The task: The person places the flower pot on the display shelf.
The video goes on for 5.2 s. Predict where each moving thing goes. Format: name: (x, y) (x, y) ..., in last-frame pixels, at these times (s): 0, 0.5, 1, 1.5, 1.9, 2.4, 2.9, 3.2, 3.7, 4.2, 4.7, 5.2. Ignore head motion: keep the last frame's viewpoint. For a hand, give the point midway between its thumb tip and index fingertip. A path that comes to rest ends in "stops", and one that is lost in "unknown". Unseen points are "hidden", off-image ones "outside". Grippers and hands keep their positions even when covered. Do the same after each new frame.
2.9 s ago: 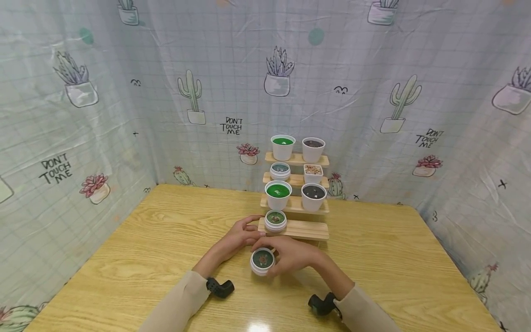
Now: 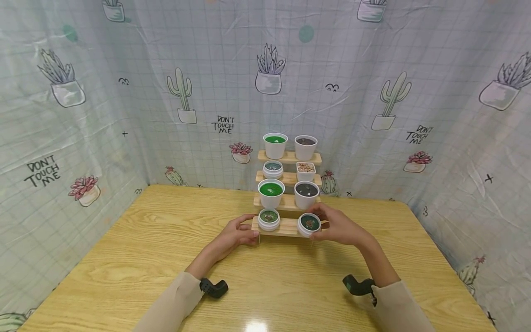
right hand: (307, 226) (306, 225) (309, 224) (308, 224) (307, 224) (309, 224) (309, 224) (309, 225) (310, 226) (311, 227) (313, 228) (318, 227)

